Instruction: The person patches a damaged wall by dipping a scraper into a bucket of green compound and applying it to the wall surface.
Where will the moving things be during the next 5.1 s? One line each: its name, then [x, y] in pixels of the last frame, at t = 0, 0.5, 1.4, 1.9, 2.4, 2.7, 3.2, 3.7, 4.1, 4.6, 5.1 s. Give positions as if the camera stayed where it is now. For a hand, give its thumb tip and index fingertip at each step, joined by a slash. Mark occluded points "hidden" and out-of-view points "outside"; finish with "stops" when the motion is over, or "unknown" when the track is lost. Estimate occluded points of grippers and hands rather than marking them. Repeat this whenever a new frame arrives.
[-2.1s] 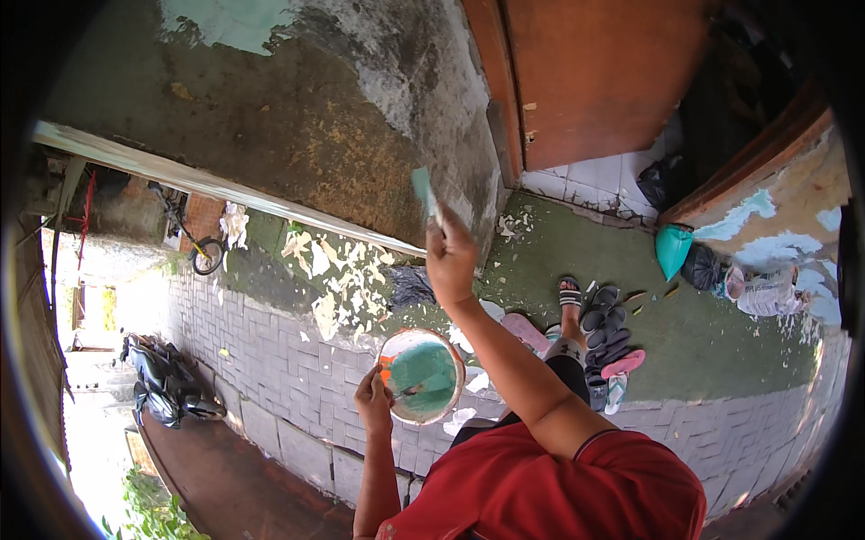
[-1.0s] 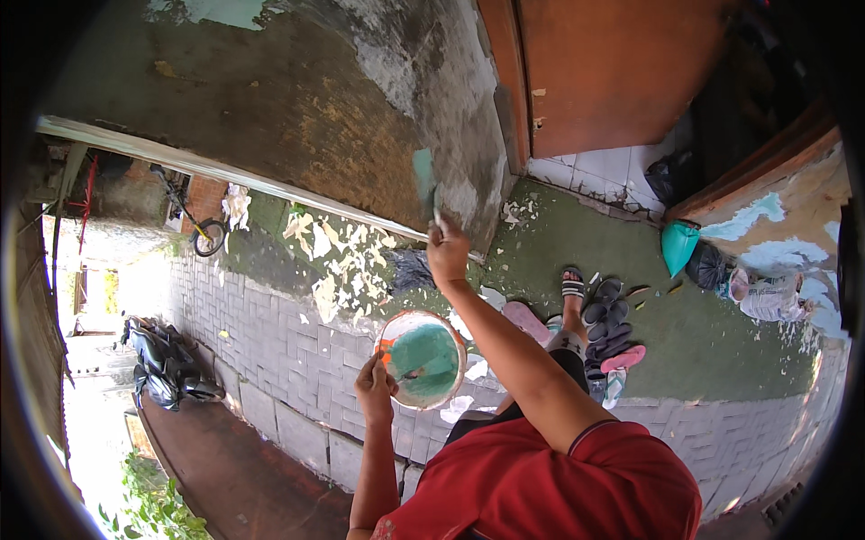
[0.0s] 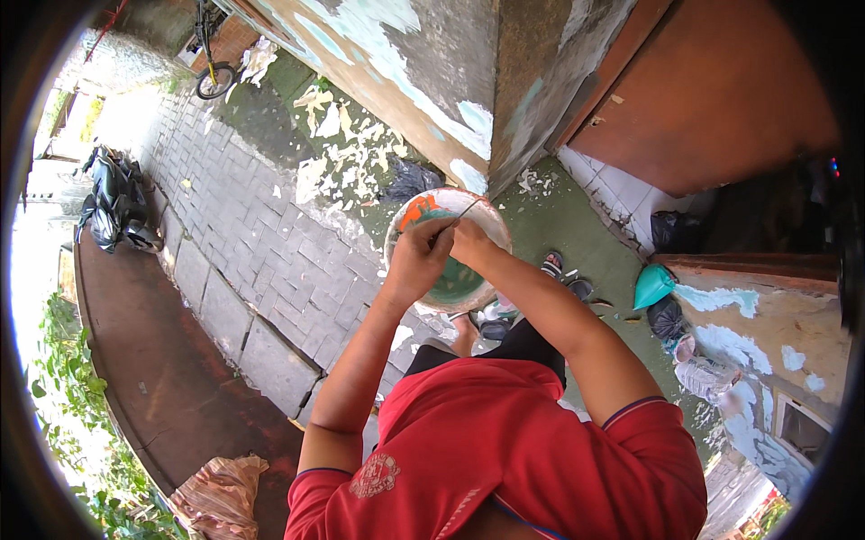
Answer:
bucket of green compound: [449, 251] [447, 258] [448, 223] [426, 225] [398, 250] [401, 254] [403, 255] [403, 258] [405, 260] [411, 258] [413, 260]
flat scraper blade: hidden hidden [464, 203] [540, 133] [557, 54] [535, 50] [521, 59] [524, 43] [534, 64] [538, 57] [520, 63]
left hand: [448, 230]/[454, 219] [437, 218]/[441, 209] [424, 177]/[429, 167] [376, 191]/[383, 184] [353, 223]/[358, 215] [352, 230]/[357, 223] [356, 232]/[363, 225] [357, 235]/[363, 229] [359, 237]/[365, 230] [364, 236]/[371, 230] [368, 237]/[374, 232]
right hand: [441, 237]/[442, 237] [459, 241]/[458, 240] [483, 194]/[484, 183] [565, 140]/[553, 131] [552, 69]/[559, 56] [525, 83]/[535, 63] [503, 92]/[519, 68] [505, 83]/[525, 55] [519, 90]/[534, 70] [532, 82]/[541, 61] [509, 86]/[520, 66]

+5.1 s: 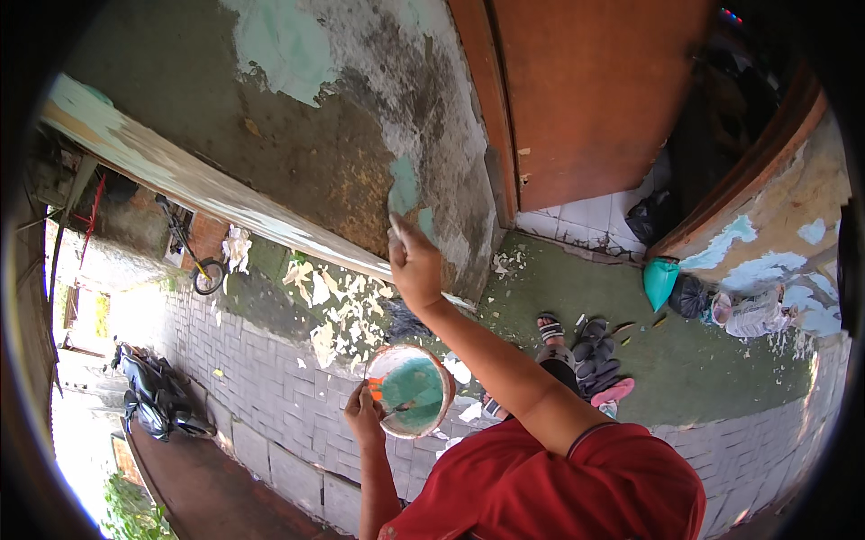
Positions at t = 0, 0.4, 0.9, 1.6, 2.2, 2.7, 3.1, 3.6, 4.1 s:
bucket of green compound: [408, 391] [410, 391] [402, 394] [392, 384] [395, 388] [391, 376] [380, 363] [365, 369] [359, 359]
flat scraper blade: [393, 216] [409, 199] [435, 212] hidden hidden [415, 342] [444, 277] [428, 204] [411, 220]
left hand: [365, 388]/[370, 381] [369, 388]/[371, 380] [363, 390]/[368, 381] [371, 366]/[377, 354] [369, 362]/[372, 352] [368, 351]/[373, 342] [333, 359]/[339, 349] [317, 360]/[323, 352] [311, 346]/[317, 338]
right hand: [395, 239]/[394, 218] [412, 230]/[412, 210] [444, 232]/[446, 225] [410, 357]/[414, 357] [426, 354]/[429, 352] [412, 329]/[412, 320] [459, 276]/[455, 268] [433, 226]/[433, 207] [416, 256]/[420, 235]

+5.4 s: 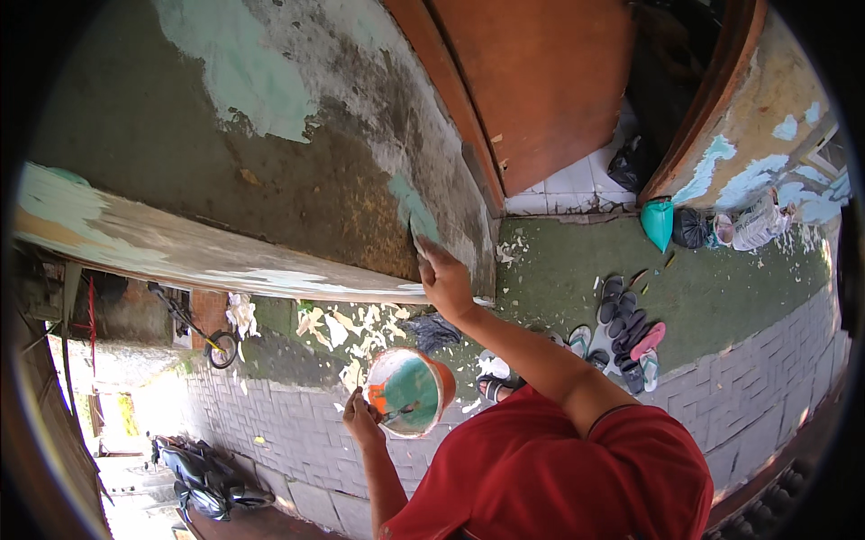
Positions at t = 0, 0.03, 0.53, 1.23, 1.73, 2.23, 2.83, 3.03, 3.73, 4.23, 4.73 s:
bucket of green compound: [407, 393] [407, 393] [409, 395] [418, 388] [422, 392] [425, 386] [421, 379] [424, 379] [445, 368] [425, 370] [430, 387]
flat scraper blade: [415, 238] [414, 240] [400, 241] [452, 211] [404, 245] [415, 257] [432, 369] [435, 367] [444, 362] [472, 287] [424, 205]
left hand: [358, 395]/[362, 387] [358, 395]/[362, 386] [362, 396]/[366, 388] [371, 393]/[373, 385] [375, 394]/[378, 386] [380, 391]/[383, 382] [393, 373]/[400, 365] [399, 370]/[405, 363] [397, 371]/[405, 362] [378, 378]/[385, 369] [381, 390]/[387, 382]
right hand: [427, 261]/[423, 239] [429, 265]/[424, 242] [418, 278]/[411, 253] [453, 235]/[449, 212] [434, 276]/[427, 253] [430, 279]/[425, 261] [449, 368]/[446, 366] [443, 364]/[446, 364] [447, 357]/[445, 354] [487, 274]/[479, 273] [433, 224]/[429, 209]

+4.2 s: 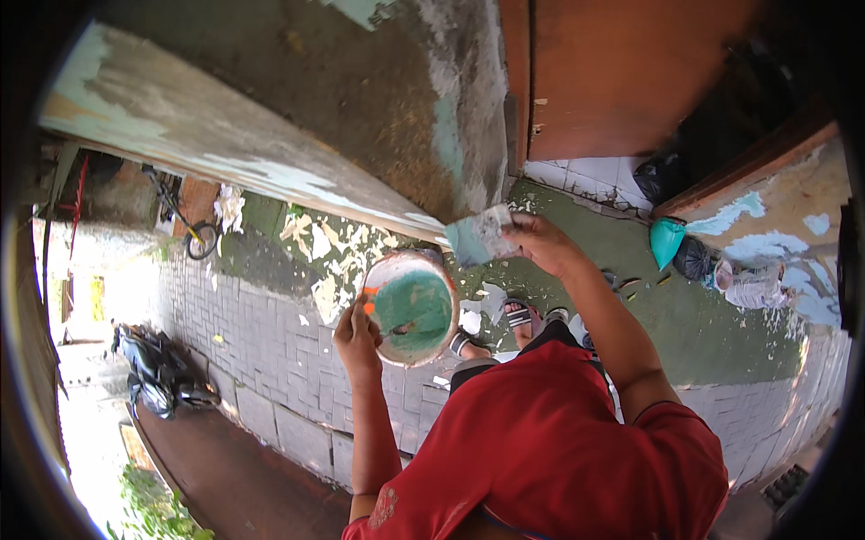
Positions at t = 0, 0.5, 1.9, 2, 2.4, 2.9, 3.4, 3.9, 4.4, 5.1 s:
bucket of green compound: [409, 308] [408, 326] [415, 318] [415, 319] [414, 322] [415, 321] [414, 321] [418, 319] [415, 301] [415, 294]
flat scraper blade: [481, 236] [458, 138] [497, 146] [488, 152] [457, 180] [419, 153] [496, 141] [461, 172] [426, 288] [411, 300]
left hand: [359, 304]/[368, 296] [358, 317]/[365, 310] [364, 310]/[373, 305] [364, 310]/[373, 305] [365, 312]/[374, 307] [367, 312]/[377, 306] [365, 316]/[373, 309] [372, 309]/[381, 304] [379, 287]/[390, 283] [373, 282]/[378, 276]
right hand: [501, 228]/[492, 225] [462, 160]/[462, 144] [489, 168]/[495, 144] [480, 167]/[484, 146] [463, 206]/[468, 179] [420, 193]/[428, 155] [487, 155]/[494, 134] [469, 205]/[469, 185] [444, 287]/[441, 279] [418, 296]/[418, 296]

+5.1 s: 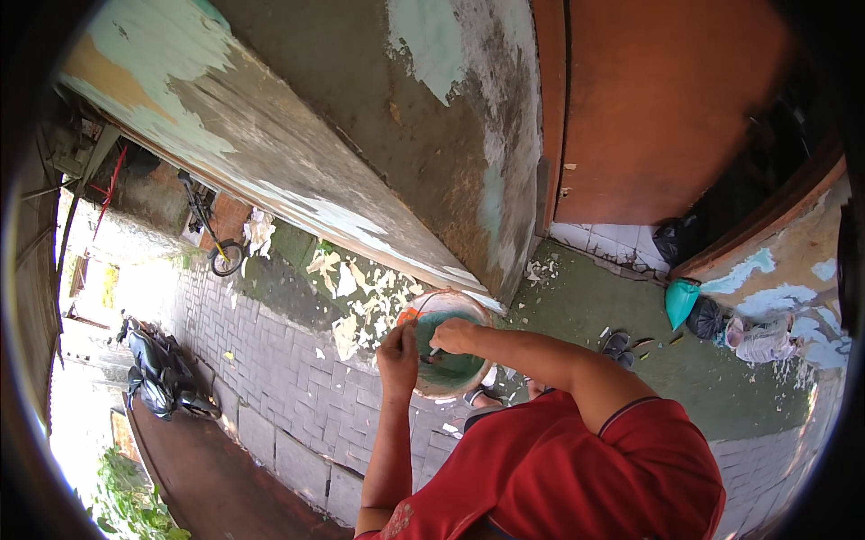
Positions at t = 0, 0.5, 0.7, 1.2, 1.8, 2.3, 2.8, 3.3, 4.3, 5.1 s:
bucket of green compound: [445, 343] [459, 344] [463, 343] [458, 342] [456, 354] [430, 373] [443, 372] [433, 374] [437, 374] [425, 366]
flat scraper blade: [435, 348] [462, 352] [470, 347] [460, 326] [518, 251] [499, 177] [489, 189] [499, 192] [500, 179] [452, 339]
left hand: [408, 328]/[412, 323] [421, 321]/[426, 315] [428, 318]/[430, 313] [430, 316]/[436, 310] [415, 344]/[423, 340] [391, 361]/[398, 356] [396, 356]/[406, 354] [392, 360]/[400, 357] [393, 364]/[401, 360] [394, 351]/[402, 347]
right hand: [442, 345]/[442, 346] [470, 344]/[470, 343] [478, 339]/[477, 339] [463, 315]/[455, 309] [541, 247]/[530, 235] [499, 192]/[503, 171] [494, 217]/[502, 187] [495, 216]/[503, 185] [503, 223]/[519, 185] [467, 344]/[462, 334]

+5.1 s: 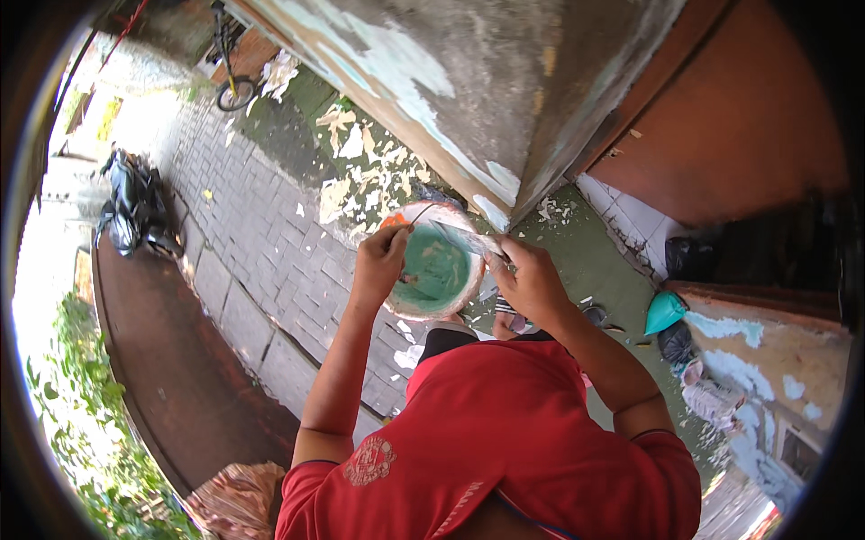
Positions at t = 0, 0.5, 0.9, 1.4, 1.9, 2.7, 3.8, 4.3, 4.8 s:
bucket of green compound: [430, 262] [416, 251] [401, 243] [412, 246] [411, 242] [398, 261] [398, 256] [398, 266] [381, 244]
flat scraper blade: [478, 244] hidden hidden hidden [438, 224] [667, 94] [650, 92] [667, 91] [402, 230]
left hand: [403, 233]/[411, 231] [413, 213]/[422, 210] [403, 204]/[409, 199] [410, 197]/[416, 195] [395, 196]/[402, 194] [359, 215]/[371, 218] [355, 218]/[365, 218] [357, 223]/[367, 224] [363, 197]/[373, 199]
right hand: [494, 257]/[492, 243] [433, 237]/[436, 239] [430, 233]/[433, 234] [449, 244]/[448, 242] [448, 214]/[449, 202] [667, 123]/[673, 110] [629, 109]/[659, 84] [640, 128]/[666, 107] [421, 233]/[420, 228]

